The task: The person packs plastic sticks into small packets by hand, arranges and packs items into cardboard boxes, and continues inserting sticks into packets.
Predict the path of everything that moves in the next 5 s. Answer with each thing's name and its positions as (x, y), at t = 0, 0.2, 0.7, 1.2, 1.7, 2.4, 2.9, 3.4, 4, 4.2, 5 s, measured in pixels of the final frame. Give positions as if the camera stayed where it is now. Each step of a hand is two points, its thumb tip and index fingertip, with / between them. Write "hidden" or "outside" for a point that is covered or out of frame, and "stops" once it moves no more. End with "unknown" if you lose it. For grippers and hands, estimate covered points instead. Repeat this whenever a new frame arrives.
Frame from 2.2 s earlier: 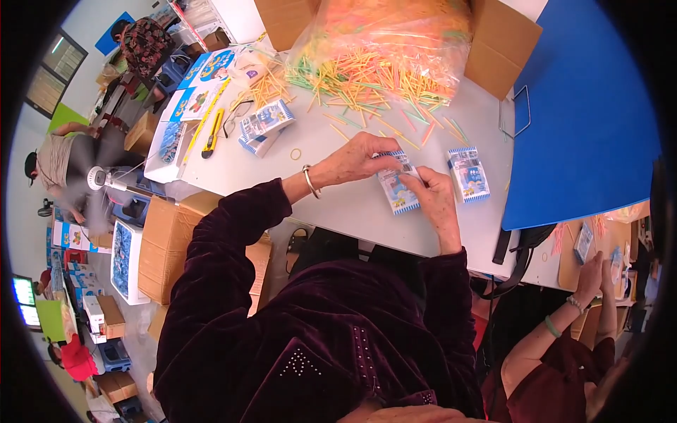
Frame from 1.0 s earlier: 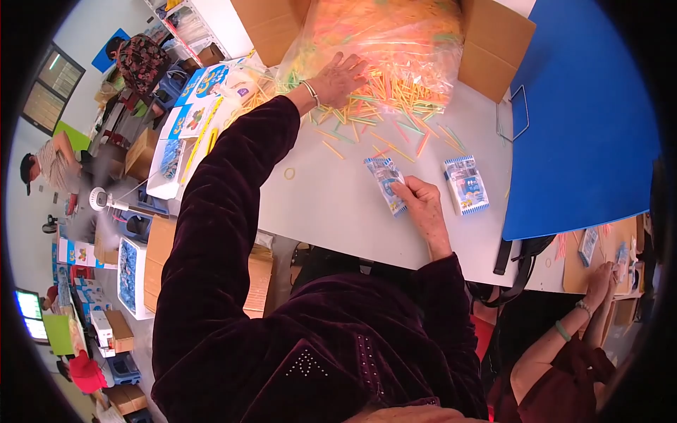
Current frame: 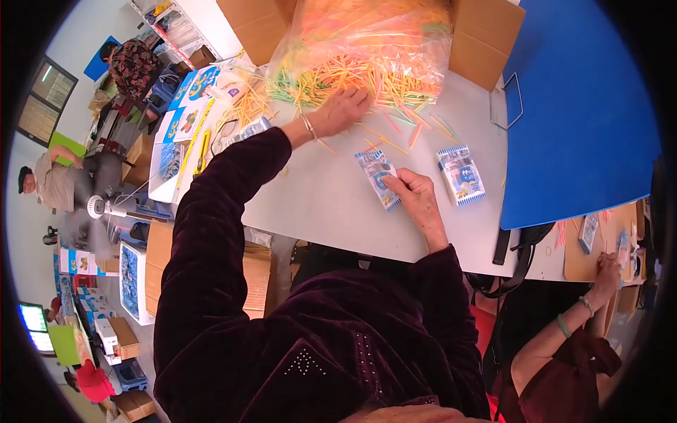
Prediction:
large clear bag of colored sticks: (365, 48) (365, 48) (367, 39) (369, 37) (367, 38) (368, 34) (373, 37) (371, 38) (365, 40) stops
left hand: (355, 113)/(366, 102) (353, 118)/(364, 108) (379, 74)/(387, 70) (392, 52)/(411, 47) (418, 78)/(429, 74) (406, 79)/(416, 71) (344, 30)/(354, 16) (296, 61)/(298, 52) (292, 72)/(300, 63) (295, 75)/(304, 66) (307, 80)/(316, 70)

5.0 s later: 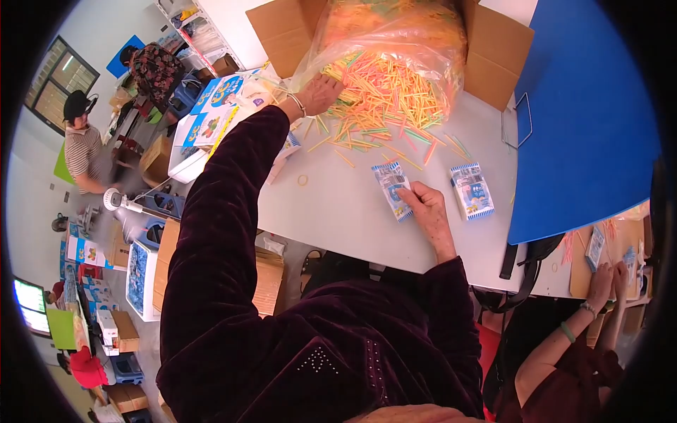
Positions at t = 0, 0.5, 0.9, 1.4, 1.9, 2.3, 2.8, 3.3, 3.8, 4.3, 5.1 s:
small blue and white packet: (395, 189) (395, 187) (419, 169) (408, 165) (392, 166) (386, 198) (390, 208) (388, 211) (390, 207) (391, 172) (392, 172)
bunch of colored plastic sticks: hidden hidden (357, 117) (366, 150) (354, 150) (351, 135) (365, 160) (372, 160) (373, 165) (386, 159) hidden
left hand: (330, 95)/(338, 86) (341, 88)/(339, 84) (363, 103)/(367, 109) (376, 149)/(384, 149) (371, 154)/(379, 156) (354, 125)/(366, 127) (377, 156)/(397, 162) (380, 167)/(396, 156) (381, 172)/(396, 167) (378, 136)/(388, 127) (388, 153)/(389, 142)
right hand: (401, 192)/(409, 202) (402, 191)/(402, 198) (418, 176)/(411, 173) (404, 168)/(396, 162) (392, 169)/(386, 165) (392, 199)/(389, 198) (396, 211)/(392, 208) (395, 212)/(390, 212) (399, 206)/(393, 203) (398, 173)/(392, 172) (399, 170)/(393, 167)

